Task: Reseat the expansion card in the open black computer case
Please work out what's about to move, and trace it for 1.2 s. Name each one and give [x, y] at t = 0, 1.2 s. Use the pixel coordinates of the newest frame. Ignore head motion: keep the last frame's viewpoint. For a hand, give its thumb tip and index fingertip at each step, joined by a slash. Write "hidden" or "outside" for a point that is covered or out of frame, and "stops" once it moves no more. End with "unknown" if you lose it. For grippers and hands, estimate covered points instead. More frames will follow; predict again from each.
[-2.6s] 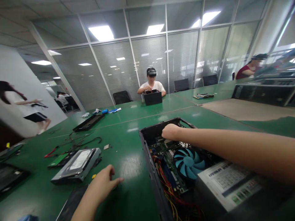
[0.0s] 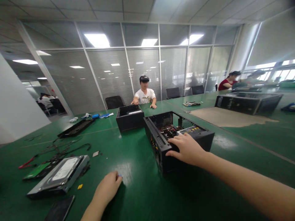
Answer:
black computer case with red card: [177, 140] [189, 173]
small blue tool: [120, 176] [128, 176]
left hand: [120, 176]/[119, 183] [128, 176]/[127, 183]
right hand: [166, 154]/[168, 143] [168, 155]/[157, 145]

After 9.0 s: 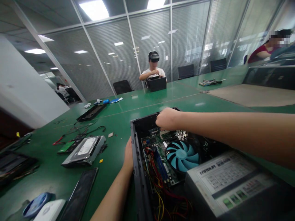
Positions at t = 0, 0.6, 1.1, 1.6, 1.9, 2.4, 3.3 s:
black computer case with blue fan: hidden hidden [141, 112] [137, 103] stops
black computer case with red card: [157, 83] [157, 83] [157, 83] [157, 83] [157, 83] [191, 105] [180, 144]

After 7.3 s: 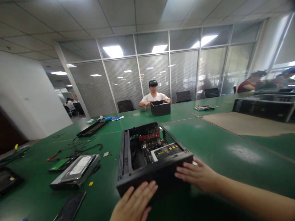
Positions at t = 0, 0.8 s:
black computer case with blue fan: [160, 108] [198, 130]
black computer case with red card: [152, 160] [128, 123]
left hand: [140, 189]/[151, 178] [138, 150]/[135, 149]
right hand: [190, 175]/[176, 174] [181, 130]/[189, 128]

